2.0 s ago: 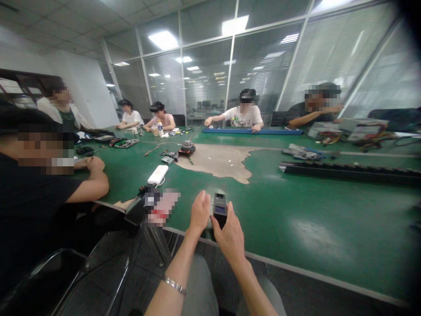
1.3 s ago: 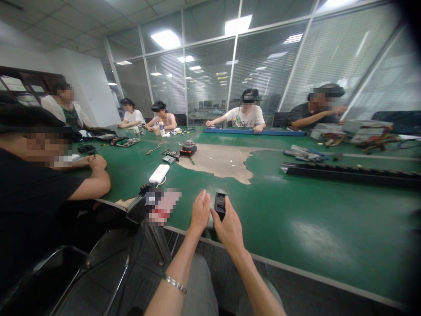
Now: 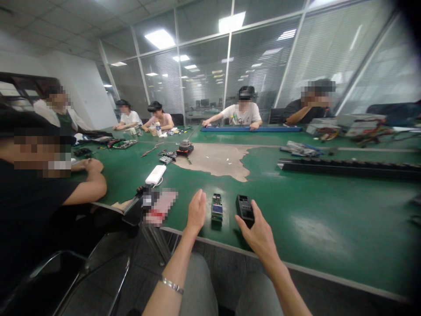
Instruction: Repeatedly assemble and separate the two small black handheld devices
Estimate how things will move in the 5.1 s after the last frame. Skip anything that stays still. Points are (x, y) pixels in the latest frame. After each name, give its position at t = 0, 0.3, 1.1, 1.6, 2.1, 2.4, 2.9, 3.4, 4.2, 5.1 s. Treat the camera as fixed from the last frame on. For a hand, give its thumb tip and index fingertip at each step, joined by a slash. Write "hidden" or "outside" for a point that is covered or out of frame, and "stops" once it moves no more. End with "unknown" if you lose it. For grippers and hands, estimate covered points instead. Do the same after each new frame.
black plastic device casing: (245, 209) (245, 209) (245, 210) (219, 199) (215, 205) (217, 207) (218, 202) (218, 202) (226, 196) (240, 207)
right hand: (238, 216)/(254, 200) (236, 216)/(255, 200) (240, 218)/(257, 200) (216, 209)/(228, 188) (212, 214)/(222, 194) (213, 217)/(226, 196) (211, 211)/(226, 193) (213, 211)/(226, 195) (222, 205)/(237, 192) (236, 216)/(249, 201)

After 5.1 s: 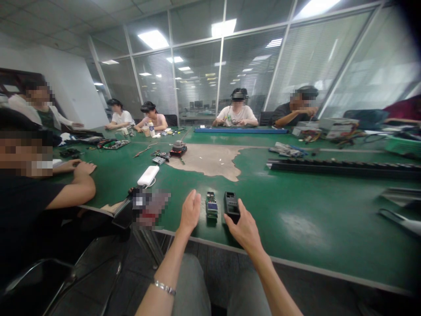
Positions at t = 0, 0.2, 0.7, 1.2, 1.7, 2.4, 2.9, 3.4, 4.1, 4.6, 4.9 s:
black plastic device casing: (232, 205) (231, 205) (233, 203) (211, 197) (210, 199) (211, 203) (209, 200) (209, 200) (209, 199) (228, 199) (229, 202)
right hand: (227, 214)/(240, 199) (226, 214)/(240, 198) (228, 210)/(241, 197) (208, 204)/(219, 189) (207, 207)/(218, 192) (207, 214)/(218, 196) (203, 208)/(216, 193) (202, 208)/(218, 193) (203, 206)/(217, 194) (222, 204)/(237, 194) (224, 208)/(238, 198)

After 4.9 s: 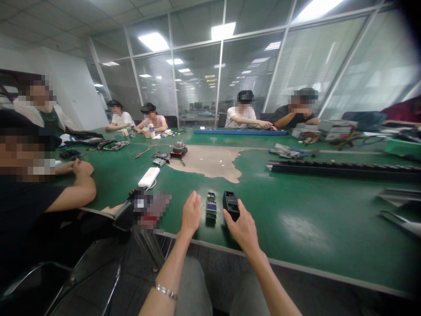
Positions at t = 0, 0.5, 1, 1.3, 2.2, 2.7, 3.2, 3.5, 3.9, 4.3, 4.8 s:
black plastic device casing: (231, 205) (231, 206) (230, 205) (230, 205) (211, 197) (211, 201) (211, 203) (211, 202) (213, 197) (228, 204) (230, 206)
right hand: (226, 210)/(240, 200) (224, 214)/(241, 200) (226, 215)/(236, 198) (228, 215)/(237, 198) (207, 204)/(224, 189) (208, 206)/(223, 190) (208, 212)/(215, 201) (206, 210)/(213, 208) (209, 203)/(216, 201) (224, 210)/(234, 207) (224, 214)/(239, 210)

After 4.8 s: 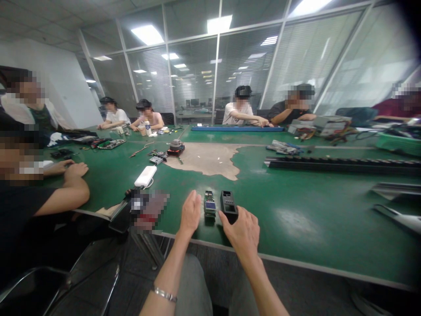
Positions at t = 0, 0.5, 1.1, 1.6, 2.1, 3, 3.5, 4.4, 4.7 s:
black plastic device casing: (228, 205) (228, 201) (209, 196) (208, 202) (209, 199) (232, 205) (232, 204) (210, 199) (210, 202)
left hand: (199, 197)/(197, 191) (199, 197)/(197, 191) (198, 197)/(197, 191) (198, 197)/(203, 198) (199, 197)/(201, 194) (199, 209)/(204, 200) (204, 211)/(207, 204) (194, 207)/(197, 192) (195, 207)/(198, 192)
right hand: (223, 212)/(238, 207) (224, 207)/(232, 207) (205, 202)/(213, 204) (205, 209)/(214, 211) (206, 205)/(213, 207) (230, 211)/(238, 210) (230, 211)/(239, 212) (207, 204)/(216, 208) (207, 209)/(216, 212)

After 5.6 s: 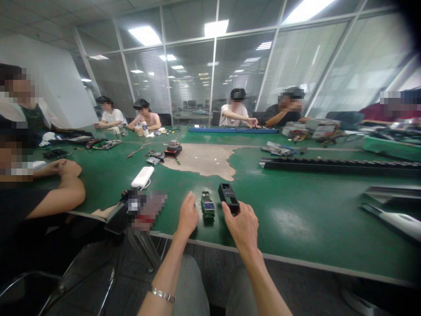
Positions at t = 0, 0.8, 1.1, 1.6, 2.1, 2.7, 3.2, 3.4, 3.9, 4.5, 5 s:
black plastic device casing: (228, 197) (231, 205) (231, 205) (213, 198) (208, 201) (208, 204) (226, 191) (234, 201) (234, 206) (230, 201) (208, 197)
right hand: (226, 203)/(233, 205) (227, 212)/(240, 208) (229, 211)/(236, 211) (212, 203)/(218, 204) (206, 207)/(213, 210) (206, 211)/(213, 210) (223, 198)/(230, 197) (233, 207)/(241, 205) (233, 213)/(241, 212) (228, 206)/(235, 207) (207, 202)/(214, 204)

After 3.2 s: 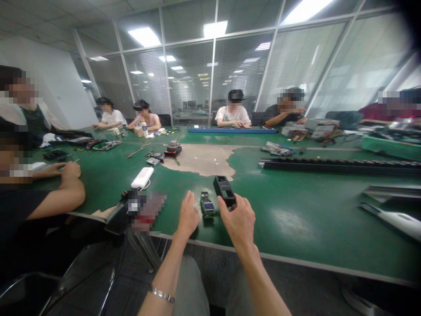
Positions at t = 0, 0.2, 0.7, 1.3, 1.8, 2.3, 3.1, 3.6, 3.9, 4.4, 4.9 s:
black plastic device casing: (224, 191) (233, 200) (233, 206) (228, 201) (207, 197) (207, 204) (226, 196) (232, 204) (232, 204) (218, 198) (208, 199)
left hand: (193, 209)/(195, 192) (194, 209)/(195, 192) (194, 209)/(195, 193) (194, 209)/(195, 193) (193, 209)/(194, 193) (193, 209)/(194, 193) (193, 209)/(195, 194) (196, 209)/(199, 200) (200, 208)/(201, 200) (196, 208)/(199, 198) (194, 207)/(195, 194)
right hand: (222, 199)/(229, 197) (232, 207)/(239, 205) (232, 213)/(240, 212) (227, 206)/(234, 206) (206, 203)/(213, 204) (206, 212)/(213, 213) (225, 203)/(232, 202) (231, 211)/(238, 211) (231, 211)/(239, 212) (218, 206)/(224, 206) (206, 205)/(213, 207)

